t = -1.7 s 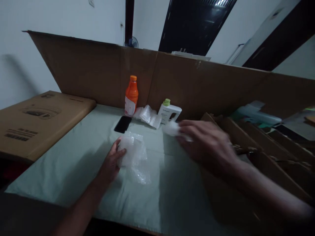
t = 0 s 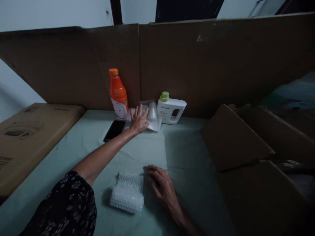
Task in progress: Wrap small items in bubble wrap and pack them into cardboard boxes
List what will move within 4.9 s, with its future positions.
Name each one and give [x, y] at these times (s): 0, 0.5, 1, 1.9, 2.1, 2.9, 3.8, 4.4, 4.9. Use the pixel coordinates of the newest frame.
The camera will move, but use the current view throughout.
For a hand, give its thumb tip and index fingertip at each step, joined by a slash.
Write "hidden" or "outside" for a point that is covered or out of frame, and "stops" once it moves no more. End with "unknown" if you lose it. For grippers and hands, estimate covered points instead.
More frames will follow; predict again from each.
bubble wrap strip: [128, 193] [131, 207] [125, 210] [125, 210] [125, 210] [125, 210] [120, 207] outside [126, 218]
open cardboard box with snack packets: [266, 200] [266, 200] [266, 200] outside [220, 227] [154, 150] [141, 139] stops
left hand: [147, 121]/[147, 110] [127, 205]/[131, 189] [117, 136]/[112, 127] [126, 187]/[131, 175] [118, 190]/[124, 173] [125, 168]/[127, 156] [102, 204]/[109, 191] [109, 202]/[107, 203] [89, 212]/[91, 192]
right hand: [151, 177]/[146, 175] [145, 185]/[140, 181] [155, 192]/[149, 186] outside outside [169, 179]/[173, 171] outside outside outside

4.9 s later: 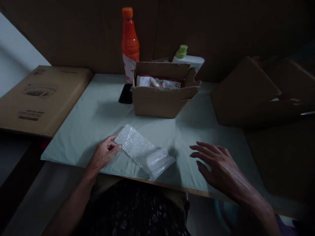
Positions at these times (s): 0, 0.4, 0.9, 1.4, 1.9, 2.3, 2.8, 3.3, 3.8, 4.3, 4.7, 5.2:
bubble wrap strip: [145, 153] [144, 154] [145, 139] [151, 143] [153, 143] [152, 144] [156, 146] [156, 146] [154, 144] stops
open cardboard box with snack packets: [162, 91] [162, 91] [162, 91] [162, 91] [162, 91] [162, 91] [163, 91] [166, 85] [166, 86] [166, 84] stops
left hand: [121, 145]/[118, 137] [128, 136]/[126, 134] [121, 130]/[117, 123] [136, 137]/[140, 131] [136, 140]/[139, 135] [126, 134]/[125, 126] [159, 114]/[157, 116] [161, 114]/[161, 115] [133, 130]/[138, 123] [126, 130]/[128, 123] [122, 132]/[121, 125] [121, 133]/[122, 135]
right hand: [198, 159]/[189, 155] [158, 151]/[152, 143] [200, 142]/[192, 146] [161, 145]/[155, 139] [207, 153]/[204, 146] [189, 142]/[188, 143] [189, 143]/[188, 143] [189, 145]/[188, 144] [191, 137]/[190, 133] [177, 108]/[178, 109] [179, 107]/[178, 108] [189, 144]/[188, 141]

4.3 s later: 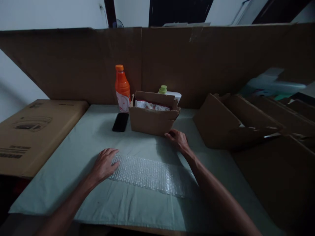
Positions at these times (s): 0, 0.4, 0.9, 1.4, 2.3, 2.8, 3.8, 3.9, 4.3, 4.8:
bubble wrap strip: [148, 174] [149, 174] [147, 174] [150, 195] [147, 168] [146, 167] [146, 173] [146, 173] [144, 184] [141, 178]
left hand: [117, 160]/[119, 152] [113, 163]/[113, 155] [113, 164]/[113, 166] [145, 144]/[149, 133] [136, 182]/[136, 162] [139, 198]/[141, 181] [136, 183]/[138, 171] [137, 182]/[138, 169] [134, 192]/[139, 176] [130, 192]/[127, 173]
right hand: [166, 134]/[166, 134] [167, 133]/[167, 133] [182, 171]/[180, 168] [170, 233]/[162, 212] [162, 205]/[157, 190] [155, 196]/[149, 192] [155, 194]/[152, 181] [154, 193]/[149, 181] [155, 196]/[152, 182] [151, 185]/[145, 177]

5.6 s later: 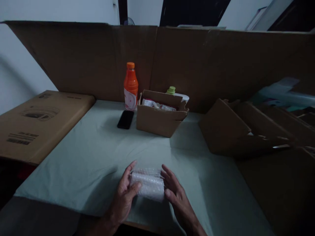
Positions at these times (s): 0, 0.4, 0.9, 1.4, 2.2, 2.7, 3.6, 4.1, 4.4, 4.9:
bubble wrap strip: [147, 184] [164, 186] [188, 194] [171, 174] [150, 151] [145, 150] [144, 148] [145, 149] [169, 144] [102, 154]
open cardboard box with snack packets: [160, 115] [160, 115] [160, 120] [155, 154] [153, 149] [153, 148] [153, 150] [153, 149] [186, 143] [108, 148]
left hand: [140, 180]/[135, 162] [151, 143]/[153, 128] [146, 126]/[153, 129] [120, 162]/[131, 160] [120, 159]/[130, 158] [120, 159]/[129, 157] [125, 159]/[120, 143] [127, 161]/[122, 144] [157, 163]/[146, 138] [93, 187]/[82, 174]
right hand: [164, 191]/[161, 168] [171, 180]/[168, 177] [199, 189]/[192, 181] unknown

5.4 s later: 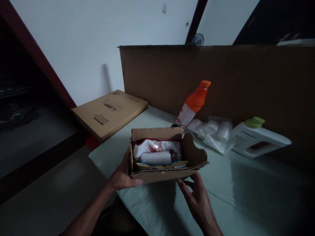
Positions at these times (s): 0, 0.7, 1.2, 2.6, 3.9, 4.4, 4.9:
bubble wrap sheet: [224, 130] [224, 130] [224, 130] [224, 130] [224, 130] [224, 130] [289, 223]
open cardboard box with snack packets: [164, 156] [126, 101] [138, 96] stops
open cardboard box with white carton: hidden hidden hidden outside [206, 179] [203, 178] [201, 177]
left hand: [143, 177]/[133, 144] [125, 113]/[109, 101] [138, 105]/[125, 95] [147, 150]/[145, 143] [187, 188]/[181, 171] unknown
right hand: [179, 176]/[182, 168] [134, 129]/[136, 118] [138, 136]/[137, 132] outside outside/[249, 234] [231, 152]/[224, 144] outside

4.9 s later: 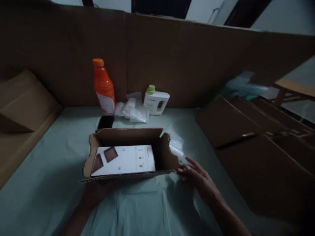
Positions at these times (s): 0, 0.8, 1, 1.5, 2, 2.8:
bubble wrap sheet: [176, 147] [182, 144] [182, 144] [173, 158] [153, 205] [137, 222]
open cardboard box with white carton: [130, 156] [141, 132] [142, 126] stops
left hand: [117, 175]/[112, 166] [128, 149]/[121, 137] [126, 145]/[119, 132] [125, 141]/[121, 129] [153, 200]/[150, 179] outside
right hand: [187, 164]/[184, 158] [161, 147]/[157, 137] [165, 141]/[161, 133] [171, 164]/[167, 159] [161, 173]/[161, 163] [151, 173]/[149, 163]

